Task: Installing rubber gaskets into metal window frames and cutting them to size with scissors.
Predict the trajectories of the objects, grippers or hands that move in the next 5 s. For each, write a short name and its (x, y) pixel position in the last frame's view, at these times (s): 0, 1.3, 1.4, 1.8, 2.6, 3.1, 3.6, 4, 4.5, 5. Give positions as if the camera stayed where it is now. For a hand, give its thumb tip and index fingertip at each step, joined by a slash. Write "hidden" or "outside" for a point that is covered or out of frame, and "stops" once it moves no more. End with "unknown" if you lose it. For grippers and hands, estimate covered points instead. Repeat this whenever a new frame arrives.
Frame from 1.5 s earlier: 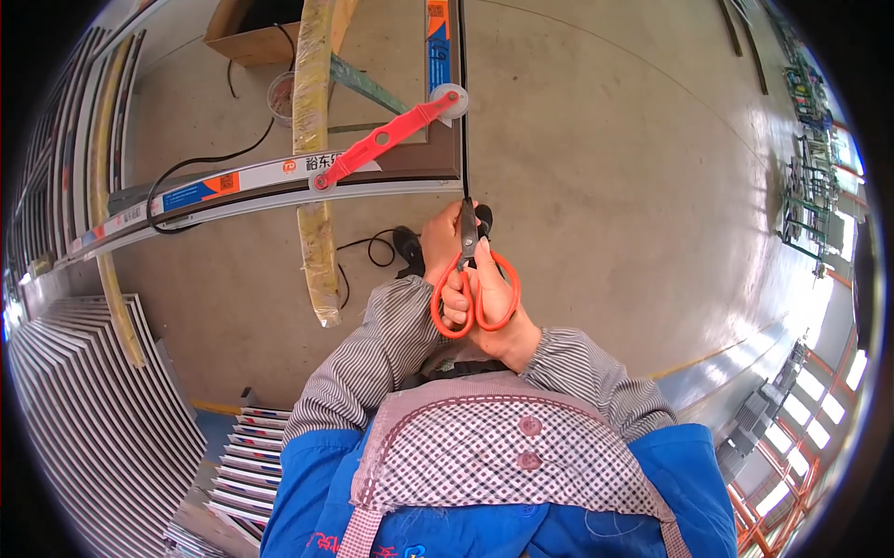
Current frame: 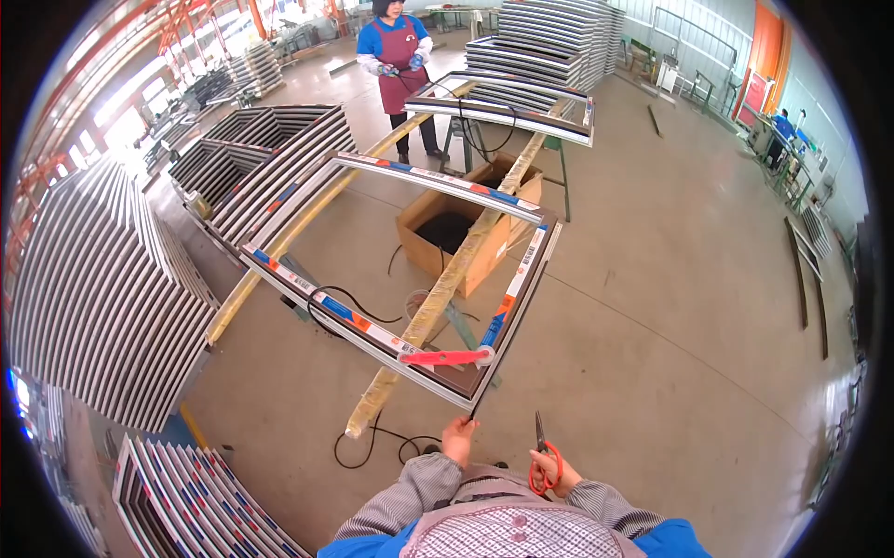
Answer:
red-handled scissors: (543, 455) (500, 459) (499, 457) (494, 452) (481, 464) (481, 465) (464, 414) (438, 418) (404, 422) (407, 426)
black rubber gasket strip: (479, 402) (479, 409) (480, 408) (481, 408) (475, 420) (480, 417) (480, 404) (463, 425) (465, 407) (463, 401)
left hand: (472, 422)/(472, 418) (476, 428)/(473, 423) (477, 427)/(474, 423) (477, 426)/(476, 421) (456, 424)/(464, 424) (472, 418)/(477, 417) (477, 410)/(474, 421) (457, 435)/(453, 433) (453, 404)/(447, 399) (453, 401)/(446, 397)
right hand: (532, 452)/(538, 472) (499, 455)/(504, 480) (498, 452)/(502, 479) (492, 447)/(498, 474) (489, 445)/(497, 449) (486, 398)/(490, 409) (495, 409)/(493, 421) (478, 412)/(477, 421) (471, 414)/(473, 421) (464, 404)/(469, 415)

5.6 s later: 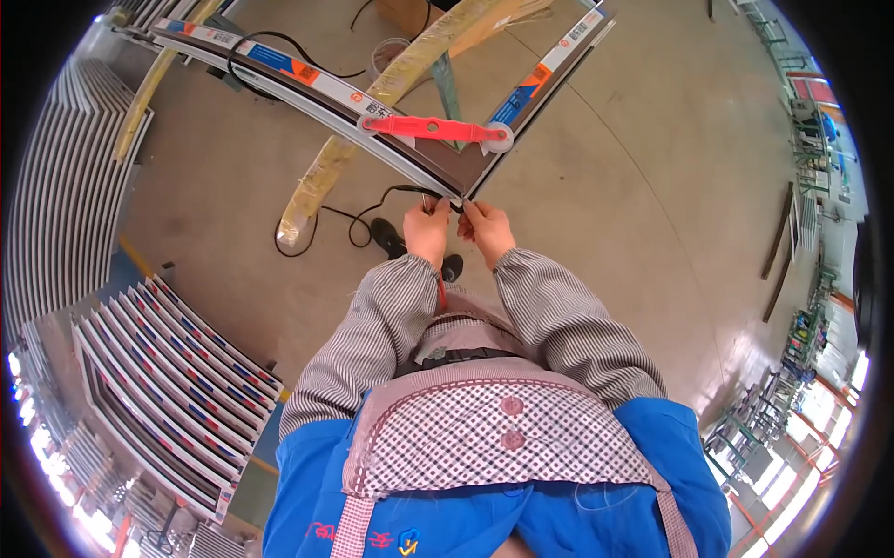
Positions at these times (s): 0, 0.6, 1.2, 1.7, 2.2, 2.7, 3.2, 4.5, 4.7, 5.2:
red-handled scissors: (440, 287) (336, 283) (269, 143) (283, 137) (270, 125) (239, 107) (177, 257) (126, 75) (139, 65) (152, 58)
pink gasket roller tool: (434, 128) (421, 130) (466, 212) (383, 158) (335, 138) (213, 64) (145, 110) (225, 60) (196, 50) (155, 41)
black rubber gasket strip: (450, 204) (386, 211) (336, 126) (342, 115) (317, 103) (258, 73) (228, 183) (182, 69) (176, 54) (193, 51)
left hand: (445, 202)/(443, 214) (283, 268)/(301, 255) (241, 94)/(239, 96) (271, 80)/(266, 89) (252, 70)/(252, 79) (212, 81)/(215, 81) (149, 262)/(153, 256) (113, 54)/(118, 48) (128, 42)/(132, 37) (146, 31)/(147, 28)
right hand: (468, 203)/(462, 220) (500, 160)/(466, 122) (510, 234)/(484, 211) (435, 174)/(405, 159) (393, 139)/(360, 131) (237, 56)/(231, 57) (162, 101)/(146, 110) (257, 82)/(245, 71) (224, 62)/(208, 55) (176, 40)/(169, 43)

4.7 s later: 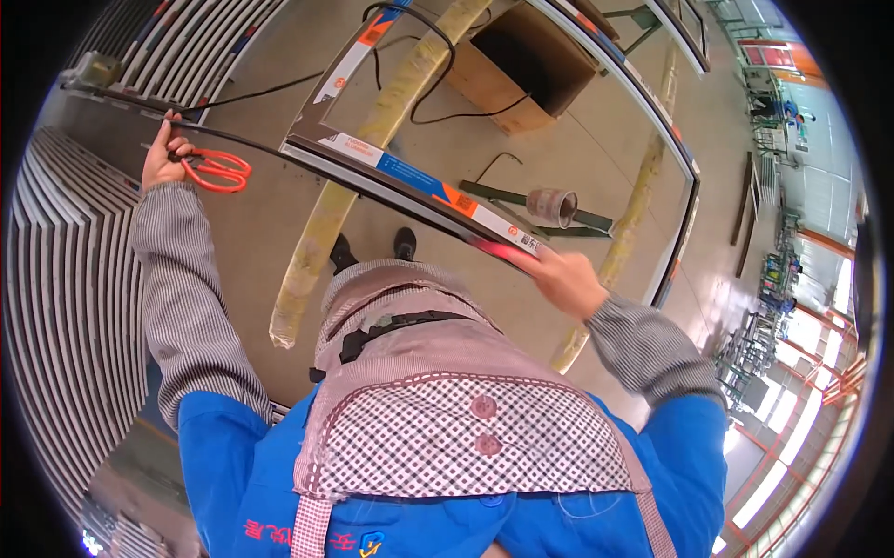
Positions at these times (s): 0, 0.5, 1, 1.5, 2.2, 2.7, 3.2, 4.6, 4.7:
red-handled scissors: (203, 166) (228, 156) (247, 159) (231, 268) (201, 348) (118, 297) hidden outside outside
pink gasket roller tool: (515, 257) (409, 201) (306, 152) (523, 261) (410, 276) (337, 211) (395, 139) (372, 81) (372, 84)
black rubber gasket strip: (258, 145) (304, 138) (310, 121) (363, 100) stops
left hand: (163, 122)/(169, 113) (196, 104)/(198, 99) (222, 111)/(222, 106) (204, 220)/(212, 210) (172, 303)/(178, 293) (94, 245)/(101, 236) unknown
right hand: (537, 269)/(504, 249) (443, 210)/(402, 197) (339, 158)/(312, 154) (554, 278)/(532, 262) (431, 307)/(429, 278) (335, 236)/(349, 214) (380, 160)/(403, 144) (343, 94)/(373, 92) (342, 98)/(374, 99)

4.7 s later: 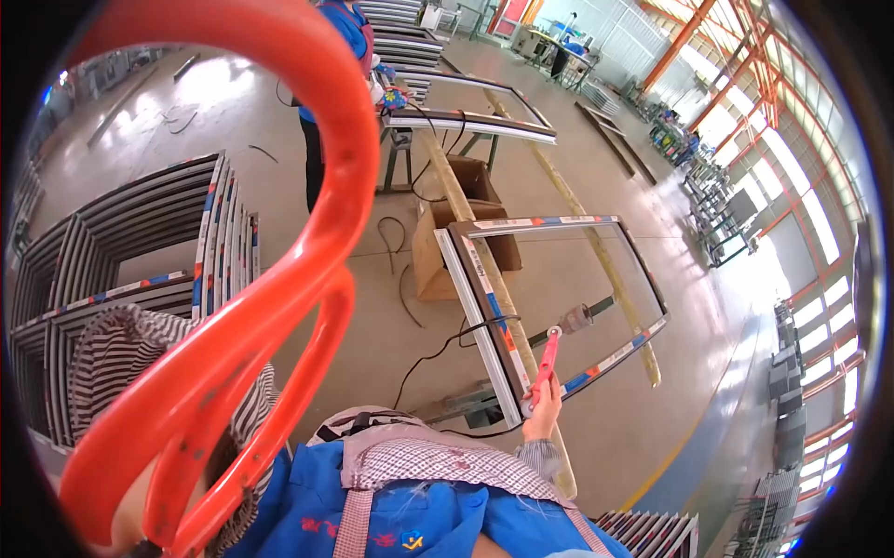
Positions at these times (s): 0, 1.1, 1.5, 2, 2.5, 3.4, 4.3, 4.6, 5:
red-handled scissors: (230, 356) (203, 362) (173, 362) (168, 363) (334, 277) (499, 412) (483, 452) (483, 447) (485, 445)
pink gasket roller tool: (546, 365) (541, 359) (548, 378) (549, 390) (583, 437) (561, 450) stops
black rubber gasket strip: (422, 361) (422, 361) (422, 361) (422, 361) (422, 361) (422, 361) (468, 444) (472, 447) (478, 446)
left hand: (268, 384)/(267, 379) (243, 381)/(252, 382) (248, 384)/(246, 377) (259, 380)/(258, 372) (296, 236)/(291, 235) (524, 366)/(526, 372) (488, 440)/(488, 442) stops
right hand: (547, 382)/(549, 370) (540, 374)/(541, 362) (545, 393)/(549, 381) (547, 405)/(552, 394) (580, 452)/(585, 443) (550, 461)/(566, 449) (498, 453)/(468, 450) (500, 450)/(473, 443) (499, 446)/(473, 443)

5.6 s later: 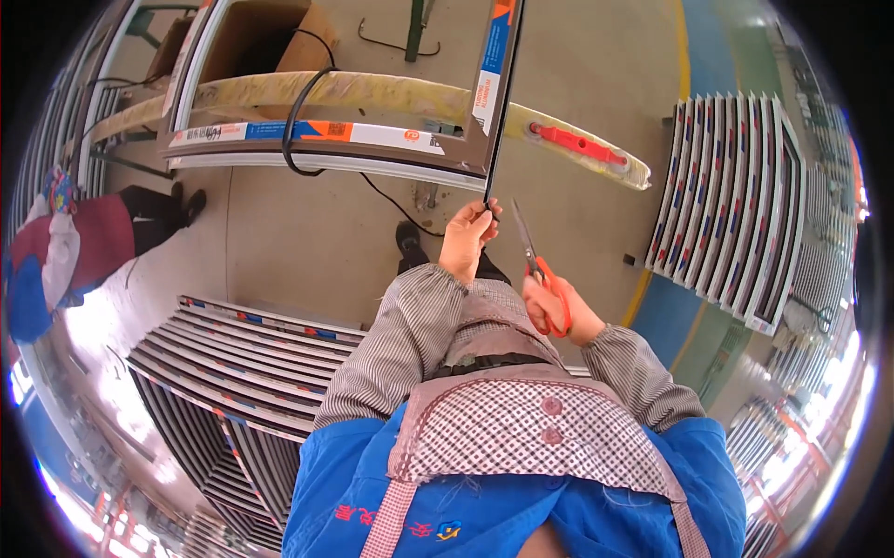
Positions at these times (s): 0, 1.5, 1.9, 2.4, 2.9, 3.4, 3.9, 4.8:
red-handled scissors: (539, 276) (513, 264) (494, 257) (509, 260) (481, 267) (445, 208) (394, 235) (402, 238)
black rubber gasket strip: (487, 193) (476, 200) (484, 195) (489, 176) (485, 182) (471, 199) (469, 186) (332, 186)
left hand: (487, 214)/(491, 203) (467, 217)/(486, 211) (457, 202)/(462, 196) (487, 183)/(484, 188) (483, 194)/(479, 201) (464, 212)/(453, 212) (456, 188)/(443, 177) (455, 183)/(439, 180)
right hand: (524, 280)/(531, 303) (515, 269)/(532, 257) (491, 180)/(498, 191) (490, 169)/(496, 177) (491, 183)/(497, 194) (485, 181)/(494, 194) (476, 189)/(482, 200) (464, 179)/(471, 182)

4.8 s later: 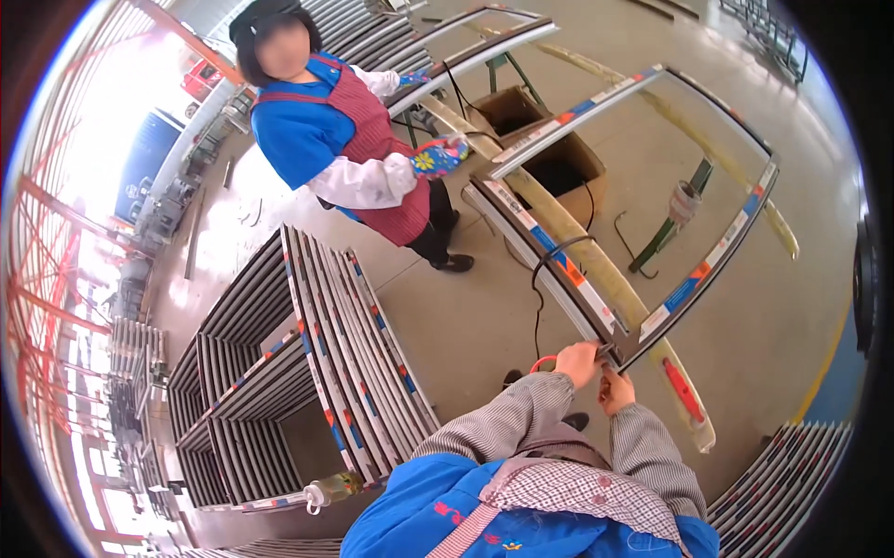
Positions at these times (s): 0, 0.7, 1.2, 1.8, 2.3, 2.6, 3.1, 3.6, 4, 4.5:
red-handled scissors: (546, 364) (478, 400) (494, 387) (501, 387) stops
pink gasket roller tool: (683, 391) (683, 391) (681, 385) (686, 376) (686, 377) (687, 376) (688, 376) (687, 375) (688, 376) (695, 371)
left hand: (602, 360)/(595, 352) (464, 365)/(468, 373) (476, 352)/(481, 359) (475, 355)/(481, 360) (474, 357)/(480, 360) (476, 355)/(481, 366) (476, 363)/(480, 366) (473, 359)/(481, 365) (476, 356)/(483, 363) (482, 360)/(486, 364)
right hand: (607, 366)/(608, 371) (686, 406)/(713, 388) (686, 399)/(702, 389) (684, 388)/(696, 388) (686, 388)/(696, 388) (685, 387)/(697, 389) (686, 386)/(696, 388) (685, 385)/(696, 385) (685, 387)/(698, 385) (693, 389)/(704, 386)

